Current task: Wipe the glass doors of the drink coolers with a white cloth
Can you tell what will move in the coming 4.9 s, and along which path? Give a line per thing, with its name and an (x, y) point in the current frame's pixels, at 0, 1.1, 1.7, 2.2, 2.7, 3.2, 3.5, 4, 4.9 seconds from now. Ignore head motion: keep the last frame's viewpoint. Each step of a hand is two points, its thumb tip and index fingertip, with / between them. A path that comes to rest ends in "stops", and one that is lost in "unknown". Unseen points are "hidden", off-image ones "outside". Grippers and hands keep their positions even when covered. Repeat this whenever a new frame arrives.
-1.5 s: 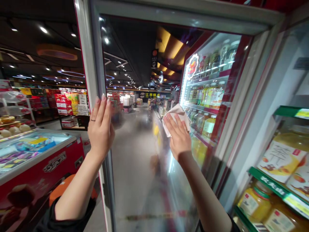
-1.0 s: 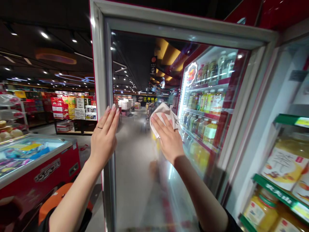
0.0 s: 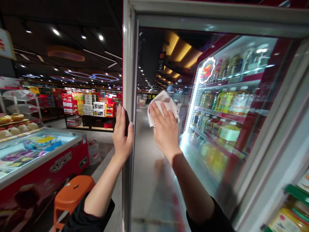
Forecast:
white cloth: (163, 108) (150, 114) (150, 129) (153, 130) (160, 126) (174, 127) (173, 137) (181, 135) (212, 137)
glass cooler door: (186, 147) (174, 147) (172, 147) (171, 148) (177, 148) (178, 149) (179, 150) (181, 150) (185, 155)
left hand: (131, 124)/(124, 107) (131, 126)/(123, 111) (131, 130)/(125, 114) (131, 133)/(126, 115) (131, 133)/(126, 115) (134, 137)/(132, 123) (132, 138)/(134, 125) (152, 143)/(162, 131) (160, 143)/(172, 129)
right hand: (158, 124)/(148, 104) (149, 129)/(136, 112) (146, 142)/(135, 128) (149, 143)/(138, 128) (156, 141)/(146, 124) (169, 141)/(162, 124) (172, 150)/(161, 134) (178, 148)/(170, 132) (206, 150)/(198, 131)

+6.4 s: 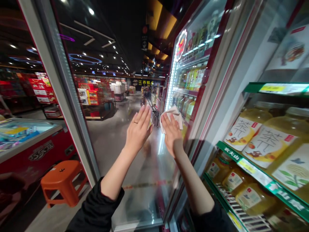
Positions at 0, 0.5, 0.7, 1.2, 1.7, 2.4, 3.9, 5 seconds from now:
white cloth: (171, 120) (189, 119) (189, 128) (182, 134) (177, 135) (174, 133) (153, 132) (122, 132)
glass cooler door: (140, 129) (143, 131) (143, 129) (145, 129) (143, 127) (144, 128) (135, 124) (126, 123)
left hand: (149, 123)/(150, 108) (152, 126)/(154, 111) (152, 126)/(154, 111) (151, 125)/(153, 110) (152, 123)/(151, 110) (153, 123)/(151, 111) (101, 131)/(98, 116) (87, 133)/(73, 121)
right hand: (169, 130)/(161, 115) (182, 130)/(179, 114) (185, 137)/(178, 121) (179, 143)/(173, 129) (174, 146)/(166, 132) (171, 142)/(162, 129) (148, 140)/(142, 126) (120, 140)/(110, 128)

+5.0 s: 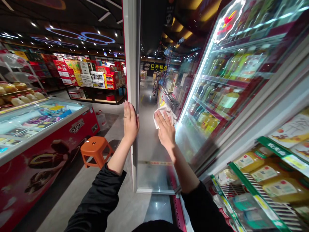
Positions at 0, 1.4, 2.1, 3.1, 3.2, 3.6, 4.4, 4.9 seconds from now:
white cloth: (164, 117) (151, 113) (156, 122) (152, 123) (154, 124) (155, 123) (170, 122) (178, 123)
left hand: (137, 116)/(131, 104) (134, 119)/(134, 108) (135, 123)/(135, 112) (136, 123)/(134, 111) stops
right hand: (161, 125)/(153, 113) (151, 124)/(139, 113) (156, 129)/(144, 119) (151, 131)/(140, 122) (153, 132)/(142, 122) (155, 133)/(144, 122) (165, 131)/(159, 118) (174, 133)/(167, 120)

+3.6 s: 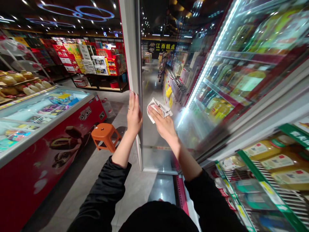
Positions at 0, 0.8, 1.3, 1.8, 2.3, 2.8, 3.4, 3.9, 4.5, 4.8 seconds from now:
white cloth: (159, 110) (176, 108) (184, 109) (189, 118) (202, 121) (206, 122) (219, 126) (229, 125) (228, 127) (223, 125)
glass cooler door: (176, 93) (178, 95) (179, 95) (178, 94) (176, 95) (178, 95) (180, 97) (182, 96) (183, 111) (184, 118)
left hand: (139, 110)/(137, 96) (140, 109)/(137, 96) (141, 108)/(136, 95) (156, 112)/(164, 100) (157, 114)/(165, 100) (158, 112)/(164, 98) (167, 113)/(163, 97) (166, 113)/(161, 98) (167, 122)/(175, 110) (183, 127)/(195, 118)
right hand: (160, 119)/(148, 109) (171, 117)/(164, 104) (180, 120)/(173, 107) (187, 124)/(179, 114) (196, 129)/(194, 115) (199, 131)/(197, 117) (210, 134)/(211, 119) (216, 131)/(223, 117) (214, 131)/(223, 119) (212, 131)/(216, 119)

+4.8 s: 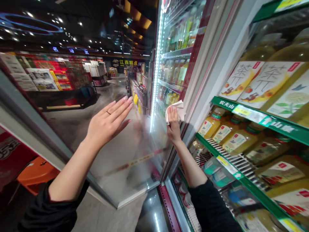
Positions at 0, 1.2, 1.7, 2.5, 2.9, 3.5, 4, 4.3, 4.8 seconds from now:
white cloth: (175, 112) (165, 112) (149, 113) (145, 113) (131, 115) (116, 114) (95, 120) (79, 108) (82, 113)
glass cooler door: (123, 108) (131, 112) (125, 114) (114, 118) (116, 119) (112, 117) (108, 118) (108, 114) (104, 118)
left hand: (129, 122)/(135, 104) (113, 115)/(109, 99) (84, 128)/(81, 116) (77, 131)/(81, 116) (71, 132)/(75, 114) (70, 141)/(72, 130) (66, 143)/(64, 132) (65, 143)/(52, 134) (70, 143)/(53, 136)
right hand: (169, 121)/(167, 107) (159, 124)/(151, 111) (148, 125)/(138, 112) (140, 124)/(132, 107) (130, 127)/(118, 111) (118, 127)/(98, 111) (99, 132)/(73, 118) (84, 125)/(55, 109) (90, 130)/(57, 117)

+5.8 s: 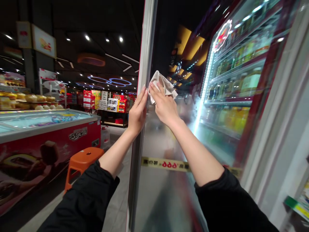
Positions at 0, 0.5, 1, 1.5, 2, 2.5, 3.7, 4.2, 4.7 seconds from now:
white cloth: (162, 87) (163, 93) (161, 95) (165, 101) (177, 97) (188, 96) (201, 109) (209, 113) (224, 110)
glass cooler door: (194, 106) (202, 115) (200, 116) (199, 115) (200, 115) (196, 115) (193, 118) (193, 114) (193, 113)
left hand: (143, 104)/(148, 88) (144, 106)/(149, 90) (145, 113)/(149, 97) (144, 112)/(151, 98) (143, 112)/(152, 97) (144, 112)/(151, 97) (169, 125)/(182, 115) (173, 126)/(178, 113) (175, 127)/(179, 113)
right hand: (158, 100)/(145, 84) (161, 106)/(147, 92) (158, 108)/(145, 94) (165, 113)/(151, 100) (177, 110)/(164, 94) (186, 112)/(175, 94) (198, 122)/(187, 105) (207, 126)/(197, 108) (221, 123)/(212, 103)

